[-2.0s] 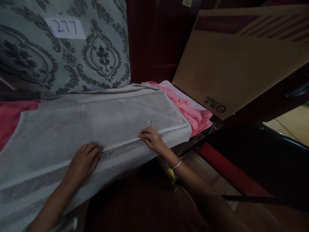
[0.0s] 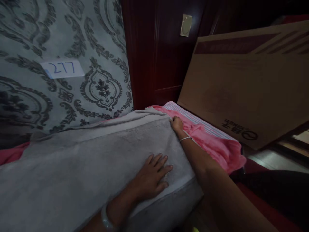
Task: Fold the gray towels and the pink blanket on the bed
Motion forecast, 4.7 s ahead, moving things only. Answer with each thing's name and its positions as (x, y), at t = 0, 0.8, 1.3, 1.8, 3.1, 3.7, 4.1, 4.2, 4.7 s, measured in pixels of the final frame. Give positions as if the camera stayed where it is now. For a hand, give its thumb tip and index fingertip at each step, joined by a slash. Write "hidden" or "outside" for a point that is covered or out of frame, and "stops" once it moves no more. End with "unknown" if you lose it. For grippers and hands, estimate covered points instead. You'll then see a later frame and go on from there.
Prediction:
small gray towel with embroidery: (101, 168) (126, 177) (125, 175) (124, 175) (118, 177) (115, 172) (114, 180) (116, 179) (118, 187)
left hand: (166, 186)/(172, 168) (116, 173)/(114, 157) (20, 191)/(19, 182) (39, 169)/(31, 165) (19, 175)/(20, 166) (45, 227)/(47, 200) outside outside/(70, 230) outside

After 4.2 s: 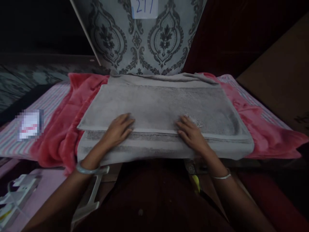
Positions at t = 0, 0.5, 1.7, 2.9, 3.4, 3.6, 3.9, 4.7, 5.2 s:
small gray towel with embroidery: (160, 108) (163, 111) (165, 110) (176, 110) (174, 111) (175, 111) stops
left hand: (130, 129)/(132, 121) (116, 132)/(120, 133) (83, 102)/(83, 108) (171, 127)/(172, 125) (136, 105)/(138, 100) (137, 106)/(137, 100) (133, 106)/(136, 100) (141, 111)/(141, 103) (142, 110)/(141, 102)
right hand: (179, 130)/(174, 123) (174, 137)/(170, 132) (174, 133)/(170, 128) (166, 102)/(163, 96) (167, 100)/(166, 95) unknown

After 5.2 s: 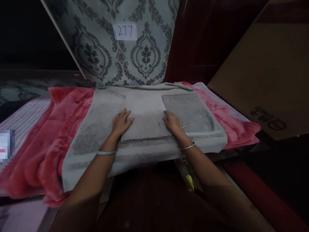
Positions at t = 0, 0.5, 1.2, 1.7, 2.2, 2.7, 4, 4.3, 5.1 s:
left hand: (131, 119)/(130, 112) (132, 119)/(130, 111) (129, 119)/(129, 111) (129, 119)/(131, 111) (130, 113)/(133, 108) (139, 118)/(139, 110) (139, 118)/(142, 113) (139, 117)/(141, 112) (139, 115)/(140, 109)
right hand: (163, 119)/(164, 112) (164, 121)/(165, 112) (164, 123)/(164, 114) (150, 120)/(150, 109) (145, 118)/(145, 113) (143, 110)/(142, 105) (148, 102)/(149, 97) (148, 101)/(150, 96) (152, 136)/(151, 125)

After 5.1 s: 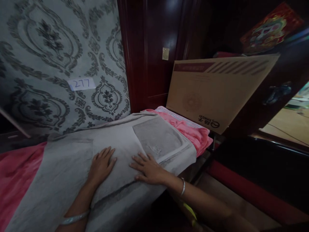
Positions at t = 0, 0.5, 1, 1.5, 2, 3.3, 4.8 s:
small gray towel with embroidery: (136, 147) (136, 147) (137, 148) (136, 144) (137, 145) (138, 146) (129, 153)
left hand: (114, 159)/(114, 151) (129, 140)/(128, 134) (131, 133)/(127, 129) (130, 131)/(127, 125) (135, 144)/(133, 136) (135, 145)/(134, 139) (118, 140)/(119, 132)
right hand: (134, 180)/(129, 165) (125, 180)/(121, 166) (126, 180)/(121, 165) (126, 179)/(122, 165) (168, 146)/(167, 138) (180, 134)/(182, 138) (128, 171)/(119, 167)

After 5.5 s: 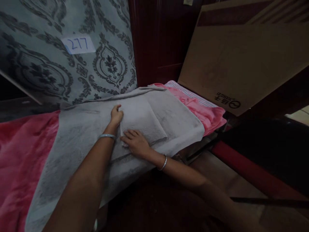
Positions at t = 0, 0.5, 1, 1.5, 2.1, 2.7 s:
left hand: (122, 112)/(120, 103) (122, 110)/(120, 104) (118, 110)/(119, 105) (123, 110)/(121, 104) (133, 123)/(134, 114) (139, 131)/(139, 121)
right hand: (126, 142)/(120, 138) (128, 143)/(119, 139) (130, 145)/(119, 142) (128, 145)/(120, 138) (165, 137)/(162, 125) (167, 138)/(158, 125)

